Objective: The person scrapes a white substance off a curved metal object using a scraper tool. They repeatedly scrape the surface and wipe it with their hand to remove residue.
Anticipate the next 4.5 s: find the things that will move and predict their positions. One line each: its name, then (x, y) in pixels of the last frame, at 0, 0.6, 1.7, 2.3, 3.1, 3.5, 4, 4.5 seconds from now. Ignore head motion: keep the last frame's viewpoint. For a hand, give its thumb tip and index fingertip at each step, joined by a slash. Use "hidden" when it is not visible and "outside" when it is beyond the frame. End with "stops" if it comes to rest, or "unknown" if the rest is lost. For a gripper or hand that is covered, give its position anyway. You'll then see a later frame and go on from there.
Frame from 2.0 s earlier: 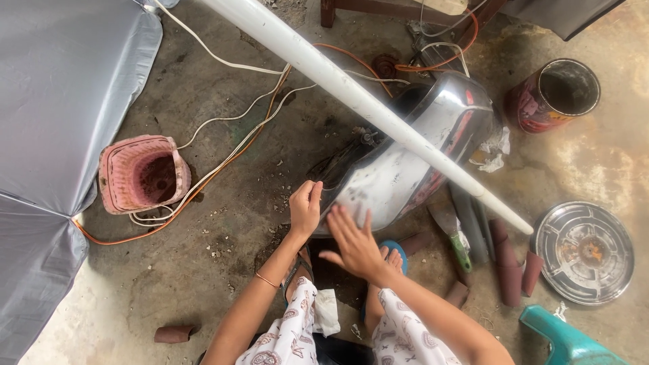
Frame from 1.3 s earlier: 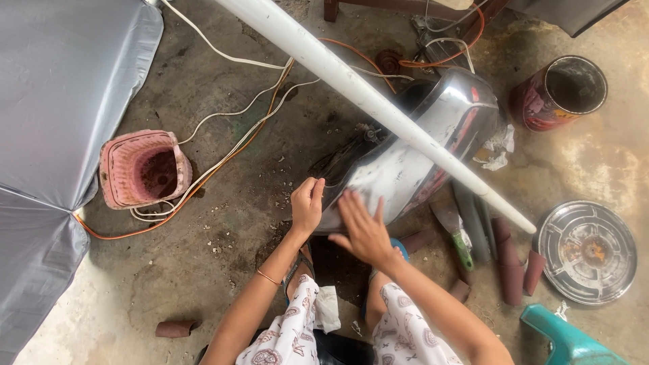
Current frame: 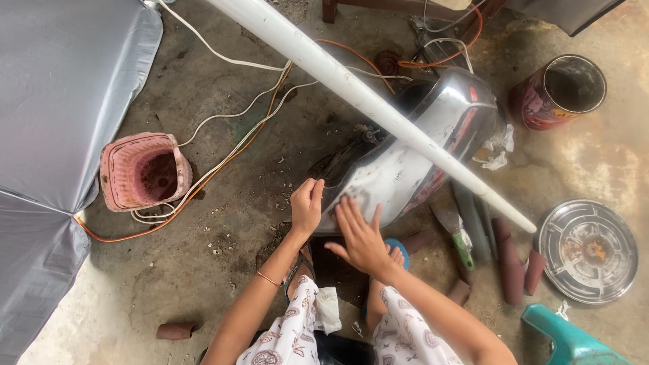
small dark sandpaper piece: (345, 207) (346, 207) (363, 184) (352, 200) (366, 184) (358, 193) (360, 187) (368, 181)
right hand: (327, 241)/(341, 202) (327, 240)/(339, 202) (337, 221)/(355, 183) (331, 235)/(347, 195) (339, 221)/(357, 182) (335, 230)/(347, 191) (337, 223)/(351, 185) (341, 216)/(358, 179)

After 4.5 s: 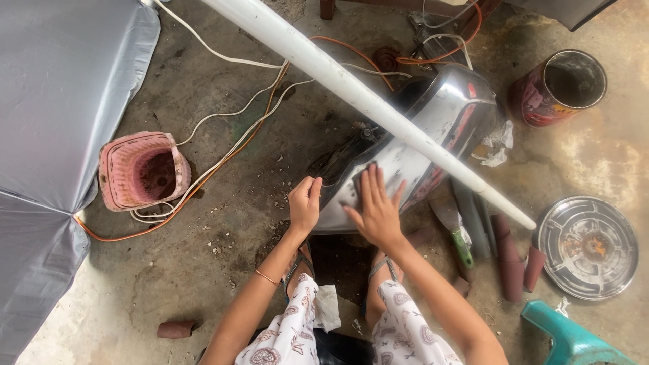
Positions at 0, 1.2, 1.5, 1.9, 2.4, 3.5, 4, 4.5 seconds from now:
small dark sandpaper piece: (367, 177) (344, 208) (362, 183) (372, 173) (362, 179) (342, 209) (350, 196) (379, 163)
right hand: (340, 213)/(357, 176) (327, 241)/(342, 202) (333, 220)/(355, 181) (341, 209)/(363, 171) (333, 211)/(356, 174) (322, 245)/(339, 205) (323, 232)/(347, 190) (344, 189)/(375, 154)

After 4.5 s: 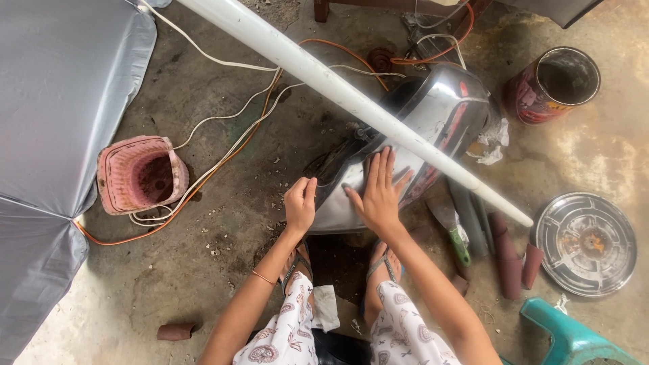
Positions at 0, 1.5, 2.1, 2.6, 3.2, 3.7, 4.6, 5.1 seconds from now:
small dark sandpaper piece: (377, 163) (340, 201) (349, 196) (362, 179) (361, 177) (361, 177) (342, 201) (336, 207)
right hand: (342, 189)/(373, 155) (318, 238)/(335, 197) (325, 227)/(347, 188) (334, 212)/(358, 175) (331, 207)/(355, 170) (331, 211)/(352, 174) (323, 238)/(337, 196) (318, 244)/(333, 201)

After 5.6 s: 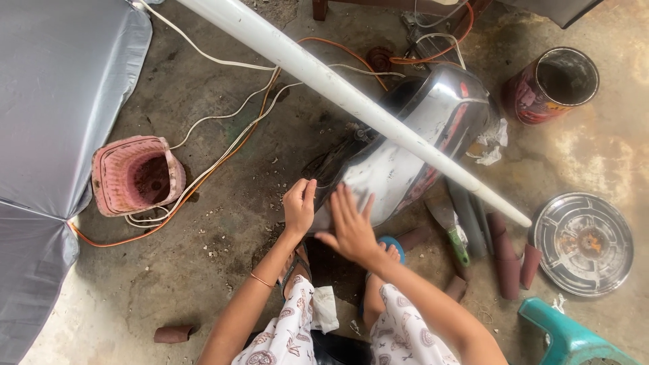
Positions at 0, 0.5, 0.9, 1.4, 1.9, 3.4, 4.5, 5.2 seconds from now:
small dark sandpaper piece: (339, 198) (355, 181) (354, 182) (352, 183) (337, 200) (361, 173) (350, 185) (354, 176)
right hand: (317, 234)/(335, 192) (326, 214)/(349, 176) (327, 217)/(346, 178) (330, 221)/(343, 180) (317, 238)/(330, 197) (329, 204)/(355, 167) (323, 220)/(342, 181) (328, 211)/(347, 173)

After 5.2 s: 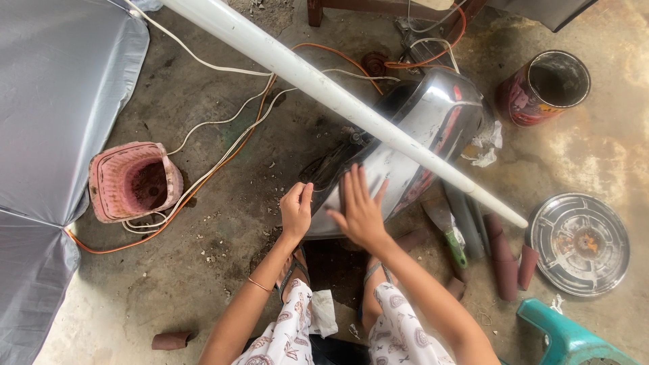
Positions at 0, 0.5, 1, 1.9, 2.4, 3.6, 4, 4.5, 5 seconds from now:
small dark sandpaper piece: (351, 179) (330, 220) (336, 207) (344, 189) (329, 211) (335, 212) (343, 204) (358, 180) (356, 181)
right hand: (325, 214)/(344, 176) (315, 256)/(324, 216) (314, 241)/(331, 202) (320, 224)/(336, 186) (315, 246)/(323, 207) (319, 246)/(329, 208) (319, 238)/(339, 199) (326, 213)/(351, 174) (325, 215)/(348, 176)

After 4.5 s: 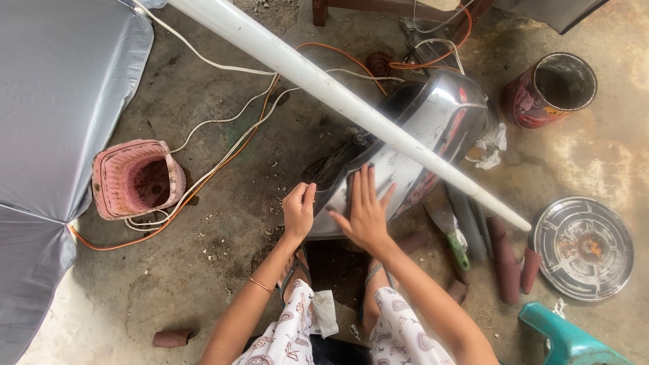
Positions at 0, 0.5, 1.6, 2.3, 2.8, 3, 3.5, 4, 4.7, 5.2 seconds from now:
small dark sandpaper piece: (360, 179) (358, 181) (340, 203) (348, 190) (341, 200) (355, 181) (353, 184) (340, 200) (357, 184) (362, 183)
right hand: (327, 213)/(353, 174) (327, 214)/(351, 176) (319, 239)/(332, 200) (321, 224)/(339, 186) (319, 237)/(333, 198) (326, 212)/(347, 176) (325, 216)/(344, 180) (318, 237)/(332, 198) (328, 217)/(350, 181) (334, 218)/(354, 180)

